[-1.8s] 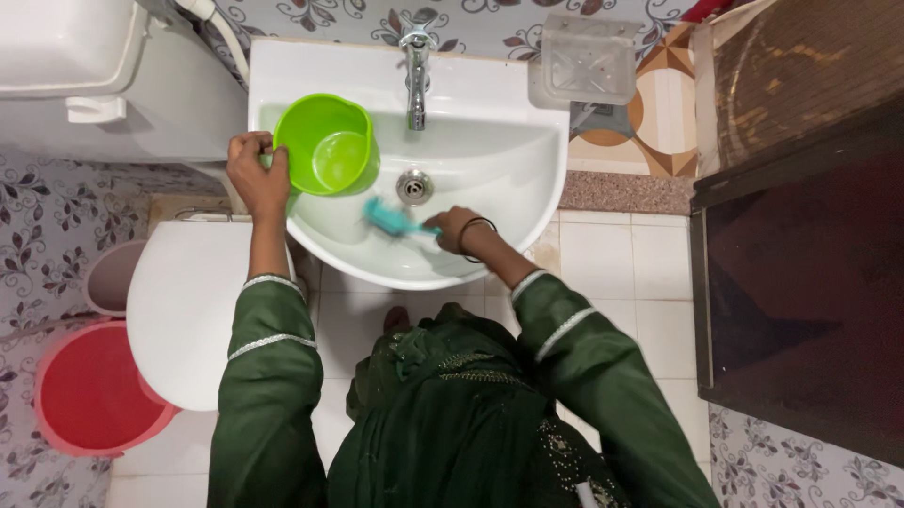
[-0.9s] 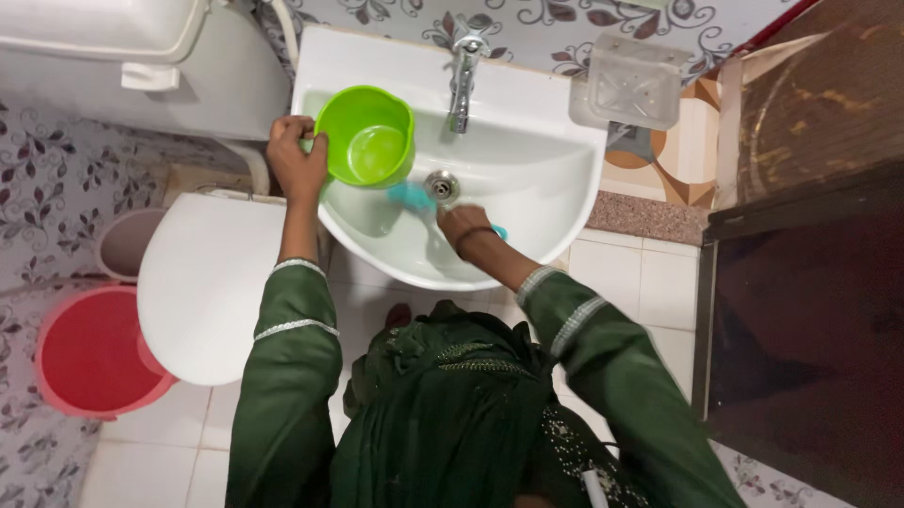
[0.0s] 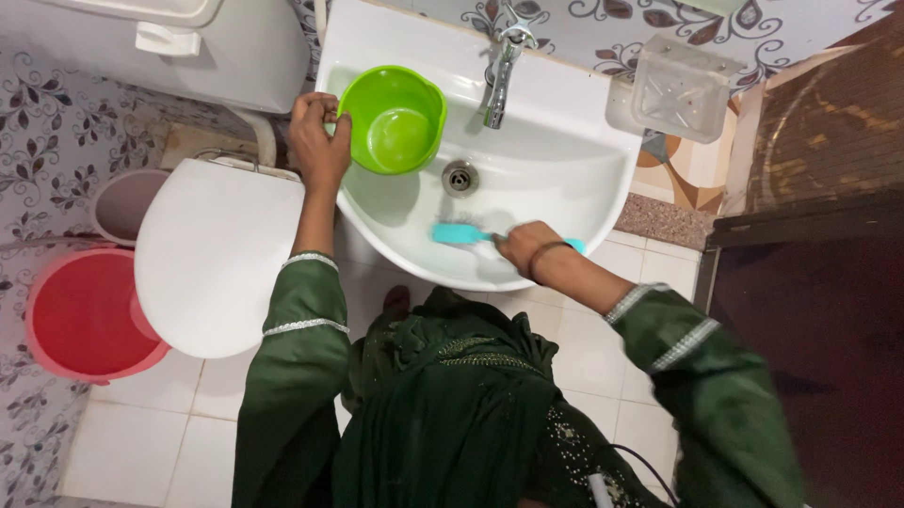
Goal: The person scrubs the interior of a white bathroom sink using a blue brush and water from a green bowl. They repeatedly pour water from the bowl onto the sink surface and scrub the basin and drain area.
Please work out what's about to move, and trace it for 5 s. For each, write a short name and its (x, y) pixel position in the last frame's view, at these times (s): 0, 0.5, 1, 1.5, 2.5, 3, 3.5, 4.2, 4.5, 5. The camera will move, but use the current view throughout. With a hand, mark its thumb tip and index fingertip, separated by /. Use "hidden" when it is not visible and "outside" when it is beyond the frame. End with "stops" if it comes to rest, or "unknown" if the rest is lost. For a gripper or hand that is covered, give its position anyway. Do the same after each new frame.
blue scrub brush: (483, 236) (467, 222) (436, 209) (425, 191) (455, 165) (466, 193) (501, 230) (482, 191) (505, 185) (523, 199)
right hand: (520, 249)/(497, 234) (497, 238)/(477, 221) (483, 228)/(454, 210) (460, 216)/(434, 192) (478, 189)/(464, 169) (487, 222)/(477, 202) (528, 249)/(515, 241) (503, 218)/(492, 196) (521, 235)/(510, 205) (539, 235)/(536, 209)

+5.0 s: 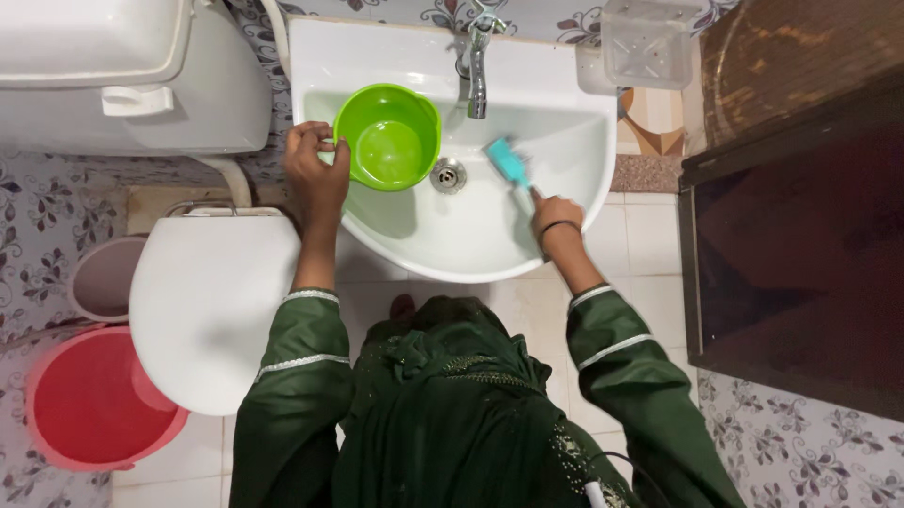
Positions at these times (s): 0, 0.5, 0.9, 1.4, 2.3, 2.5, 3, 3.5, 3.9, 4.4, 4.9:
green plastic mug: (387, 137) (384, 131) (380, 134) (378, 131) (393, 150) (394, 162) (405, 148) (407, 145) (402, 136) (373, 128) (370, 126)
blue scrub brush: (518, 178) (496, 193) (515, 174) (482, 176) (477, 194) (477, 195) (458, 210) (442, 216) (454, 214) (434, 205) (414, 200)
left hand: (340, 141)/(332, 138) (335, 138)/(327, 129) (333, 141)/(325, 131) (328, 138)/(320, 129) (353, 144)/(341, 135) (368, 157)/(354, 145) (380, 161)/(364, 157) (386, 176)/(371, 169) (368, 158)/(354, 153) (322, 137)/(313, 122) (321, 135)/(311, 120)
right hand: (541, 210)/(532, 186) (516, 238)/(508, 206) (534, 216)/(522, 191) (504, 211)/(493, 187) (505, 222)/(487, 198) (501, 223)/(487, 201) (486, 236)/(469, 212) (468, 242)/(454, 218) (479, 239)/(467, 216) (458, 230)/(443, 207) (433, 225)/(423, 199)

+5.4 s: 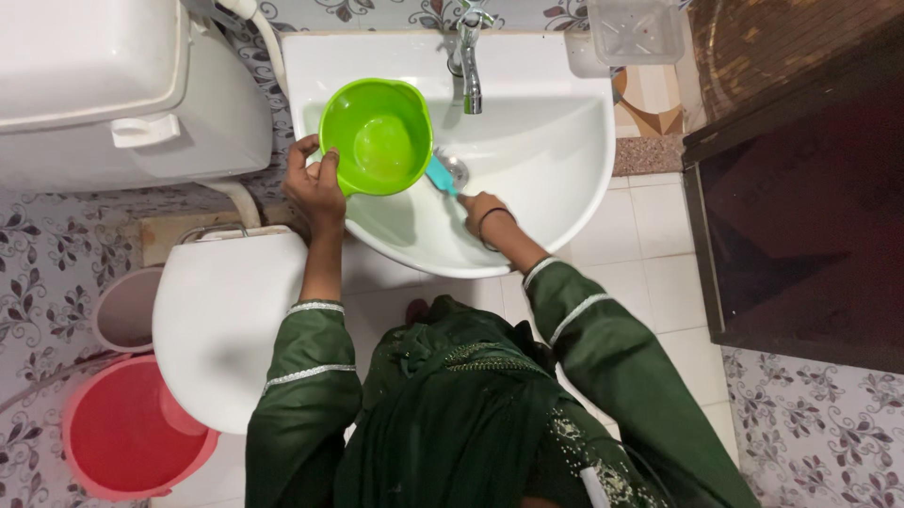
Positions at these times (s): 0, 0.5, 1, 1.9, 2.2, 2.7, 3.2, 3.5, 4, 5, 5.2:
green plastic mug: (376, 135) (380, 139) (371, 137) (363, 155) (359, 153) (370, 157) (369, 162) (366, 158) (356, 152) stops
blue scrub brush: (451, 189) (455, 198) (461, 194) (524, 166) (440, 210) (446, 210) (445, 217) (483, 182) (522, 163) (507, 166) (553, 147)
left hand: (330, 153)/(319, 140) (335, 152)/(324, 140) (320, 131)/(316, 121) (317, 150)/(309, 138) (314, 149)/(307, 135) (323, 148)/(317, 127) (323, 151)/(318, 130) (320, 152)/(314, 132) (313, 152)/(302, 136) stops
right hand: (471, 220)/(459, 198) (477, 226)/(464, 202) (483, 222)/(470, 199) (542, 212)/(528, 181) (475, 234)/(455, 213) (479, 235)/(460, 213) (479, 240)/(459, 216) (509, 215)/(495, 189) (543, 195)/(534, 177) (537, 200)/(518, 175) (569, 174)/(563, 168)

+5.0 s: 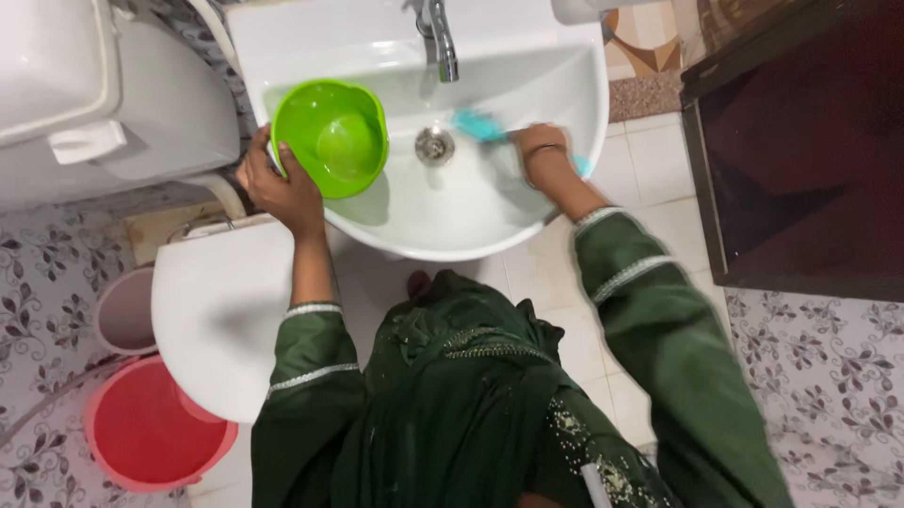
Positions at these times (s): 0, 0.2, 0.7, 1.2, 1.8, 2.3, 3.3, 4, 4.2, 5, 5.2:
blue scrub brush: (500, 134) (548, 109) (513, 145) (500, 136) (474, 182) (462, 210) (450, 193) (501, 155) (481, 171) (493, 158) (496, 153)
left hand: (282, 143)/(267, 127) (285, 146)/(271, 130) (285, 146)/(271, 132) (284, 142)/(268, 130) (284, 147)/(269, 130) (286, 149)/(269, 132) stops
right hand: (534, 169)/(512, 142) (567, 137)/(561, 131) (539, 172)/(523, 154) (525, 173)/(504, 149) (513, 209)/(493, 186) (506, 223)/(477, 207) (485, 209)/(460, 191) (528, 185)/(508, 159) (501, 198)/(485, 176) (518, 189)/(497, 159) (519, 194)/(500, 158)

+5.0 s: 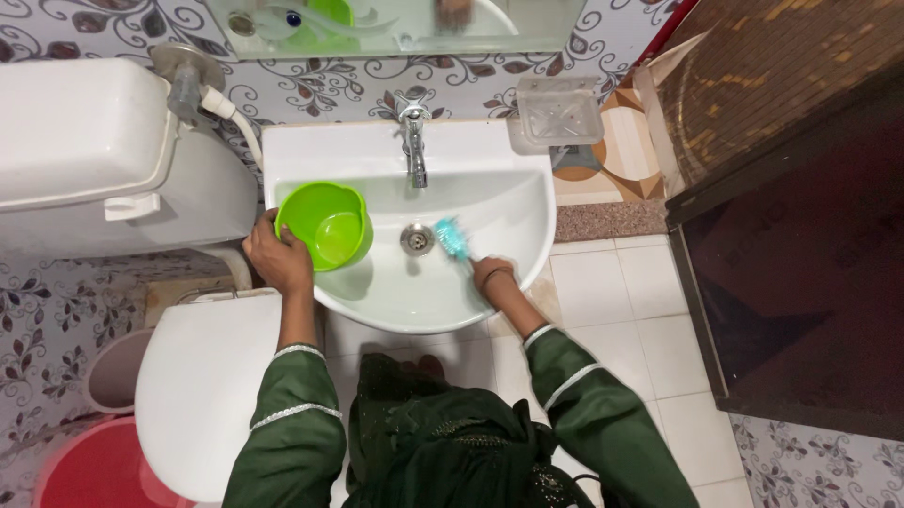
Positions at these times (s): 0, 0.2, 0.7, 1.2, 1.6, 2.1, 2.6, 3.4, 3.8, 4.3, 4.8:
blue scrub brush: (462, 251) (464, 247) (478, 230) (479, 231) (440, 261) (427, 272) (404, 283) (468, 239) (475, 237) (476, 242) (470, 248)
right hand: (483, 279)/(466, 252) (484, 283)/(469, 252) (503, 281)/(488, 235) (495, 270)/(484, 240) (460, 282)/(443, 262) (455, 291)/(435, 273) (435, 308)/(417, 288) (486, 268)/(478, 249) (488, 268)/(479, 247) (490, 278)/(481, 250) (486, 279)/(476, 253)

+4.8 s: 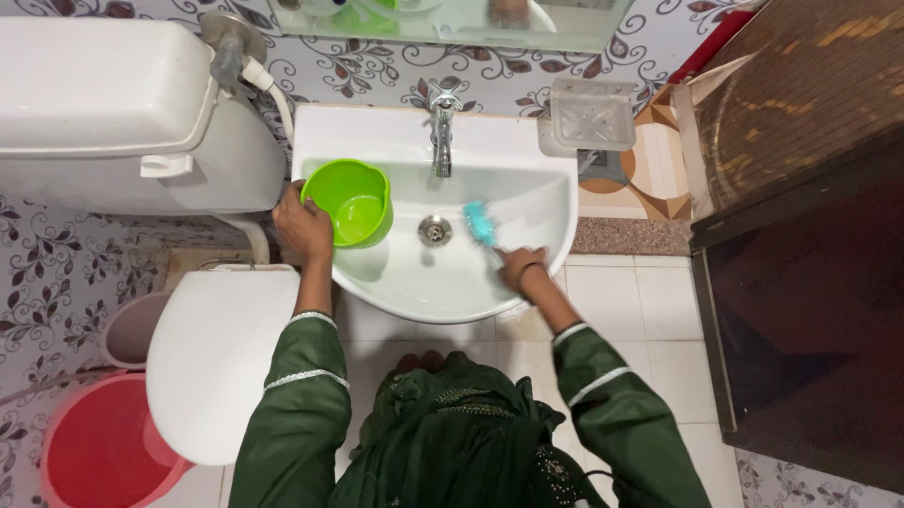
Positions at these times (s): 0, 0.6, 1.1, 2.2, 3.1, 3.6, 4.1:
blue scrub brush: (489, 238) (502, 225) (501, 230) (505, 228) (468, 256) (482, 249) (474, 251)
right hand: (501, 271)/(495, 245) (511, 267)/(506, 243) (512, 269)/(508, 242) (514, 269)/(507, 245) (483, 287)/(475, 262) (496, 277)/(489, 255) (492, 285)/(483, 261)

